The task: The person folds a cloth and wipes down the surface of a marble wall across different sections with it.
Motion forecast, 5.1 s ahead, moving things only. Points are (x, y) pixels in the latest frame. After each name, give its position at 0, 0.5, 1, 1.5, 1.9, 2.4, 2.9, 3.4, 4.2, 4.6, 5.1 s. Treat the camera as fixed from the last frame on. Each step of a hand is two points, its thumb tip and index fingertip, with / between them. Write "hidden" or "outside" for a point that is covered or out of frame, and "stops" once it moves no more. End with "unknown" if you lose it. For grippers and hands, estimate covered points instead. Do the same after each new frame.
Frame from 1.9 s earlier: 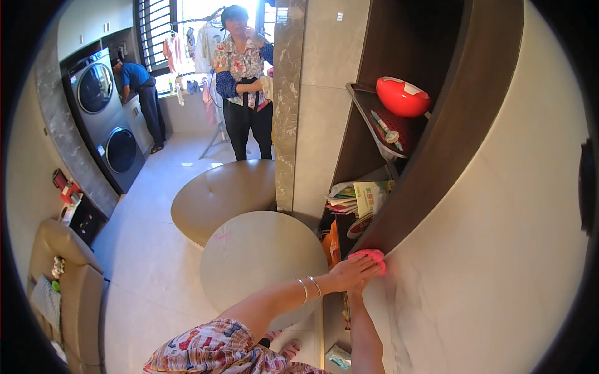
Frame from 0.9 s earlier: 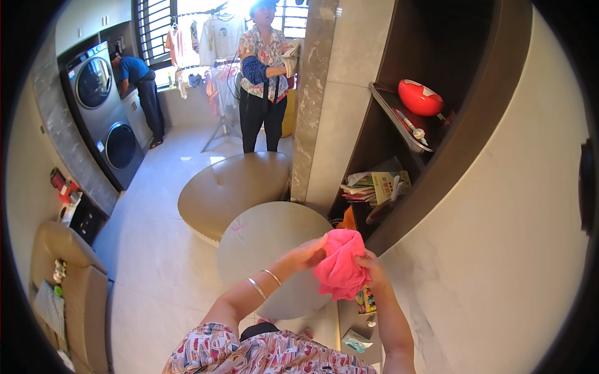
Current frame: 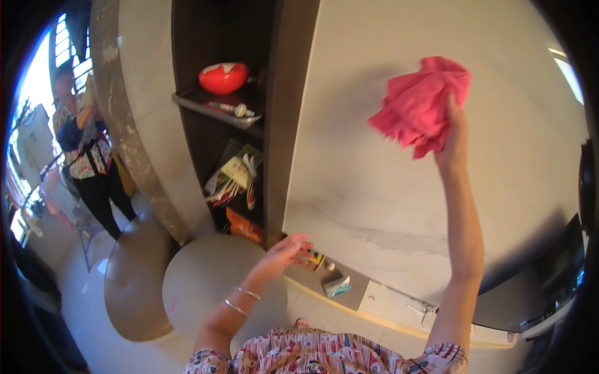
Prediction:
pink cloth: (421, 105) (421, 30) (365, 99) (449, 217) (471, 270) (385, 295) (363, 252) (418, 219) (494, 303) (526, 273) (524, 225)
left hand: (297, 241)/(306, 236) (320, 262)/(323, 259) (333, 243)/(334, 238) (365, 215)/(360, 194) (369, 221)/(360, 195) (366, 224)/(361, 196) (332, 248)/(319, 233) (370, 230)/(366, 222) (465, 295)/(465, 288) (519, 265)/(522, 266) (516, 237)/(510, 218)
right hand: (454, 95)/(435, 87) (402, 24)/(405, 6) (363, 100)/(353, 92) unknown

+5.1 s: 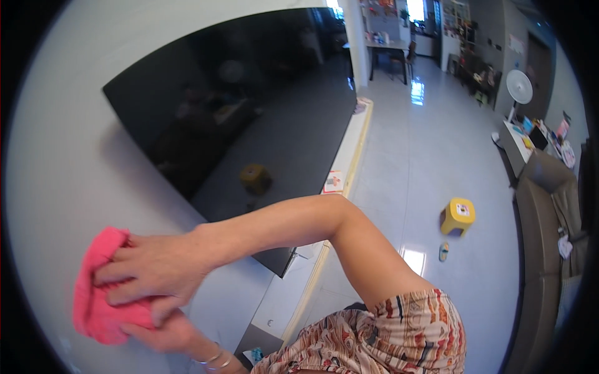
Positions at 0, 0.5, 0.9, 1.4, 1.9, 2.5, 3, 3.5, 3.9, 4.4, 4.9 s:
pink cloth: (108, 287) (346, 199) (394, 157) (397, 120) (401, 92) (369, 56) (354, 34) (340, 8) (337, 35) (332, 10) (334, 27)
left hand: (123, 319)/(115, 283) (334, 197)/(336, 191) (396, 154)/(395, 152) (400, 112)/(398, 111) (399, 86)/(398, 87) (368, 52)/(362, 51) (355, 29)/(351, 29) (338, 8)/(342, 1) (338, 41)/(335, 33) (329, 15)/(328, 7) (332, 33)/(332, 25)
right hand: (164, 324)/(122, 299) (354, 188)/(343, 176) (400, 162)/(396, 152) (407, 117)/(401, 120) (405, 90)/(400, 91) (372, 55)/(370, 53) (356, 41)/(352, 30) (335, 12)/(337, 2) (338, 43)/(336, 32) (330, 12)/(333, 4) (336, 30)/(337, 22)

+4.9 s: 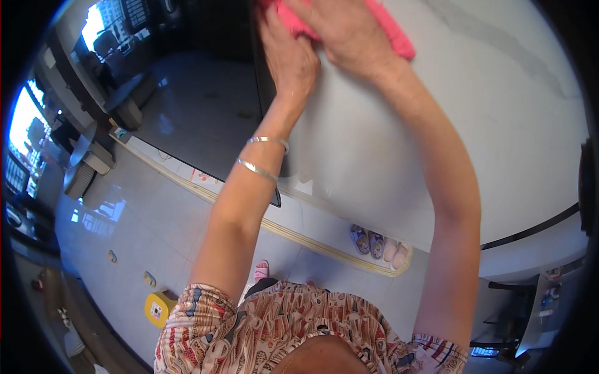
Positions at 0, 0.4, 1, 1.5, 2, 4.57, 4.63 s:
pink cloth: (332, 17) (334, 114) outside (522, 22) (495, 17) (540, 212) (523, 224)
left hand: (303, 29)/outside (325, 131)/(293, 107) (470, 15)/outside unknown
right hand: (306, 26)/outside (322, 124)/(302, 109) (484, 27)/outside unknown

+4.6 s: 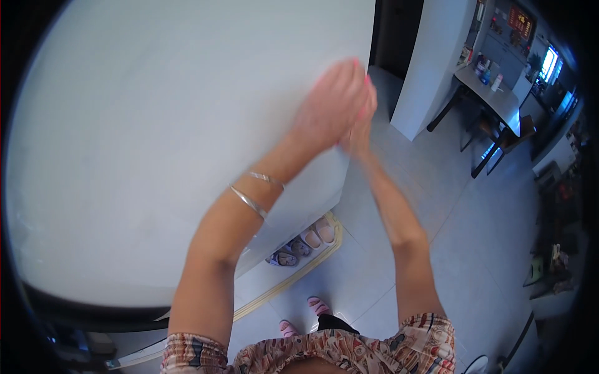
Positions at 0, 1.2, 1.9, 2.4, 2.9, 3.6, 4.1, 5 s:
pink cloth: (354, 98) hidden (238, 270) (102, 290) (175, 294) (226, 254) (220, 165) (323, 171)

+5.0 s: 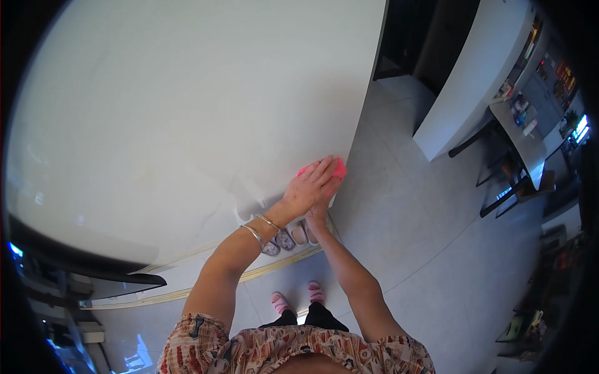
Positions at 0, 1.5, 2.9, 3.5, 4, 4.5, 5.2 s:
pink cloth: (325, 170) hidden hidden (312, 89) (250, 125) (146, 203) (85, 192)

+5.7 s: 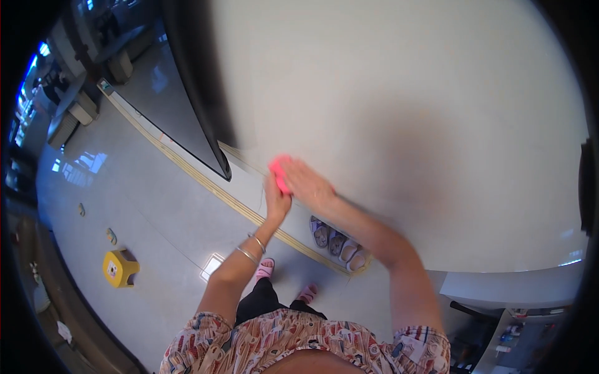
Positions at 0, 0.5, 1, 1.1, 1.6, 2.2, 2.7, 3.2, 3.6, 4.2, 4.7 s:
pink cloth: (283, 174) (283, 179) (240, 140) (246, 152) (307, 206) (419, 244) (528, 258) (463, 245) (554, 224) hidden (519, 32)
left hand: (292, 192)/(285, 175) (286, 196)/(280, 174) (257, 147)/(234, 136) (259, 157)/(241, 146) (325, 214)/(305, 205) (417, 251)/(407, 234) (541, 226)/(567, 220) (448, 245)/(467, 247) (542, 211)/(565, 225) unknown
right hand: (301, 187)/(290, 171) (304, 192)/(289, 177) (244, 150)/(234, 134) (247, 162)/(239, 147) (314, 215)/(307, 203) (427, 255)/(422, 246) (545, 235)/(566, 233) (452, 243)/(465, 244) (532, 218)/(562, 227) unknown

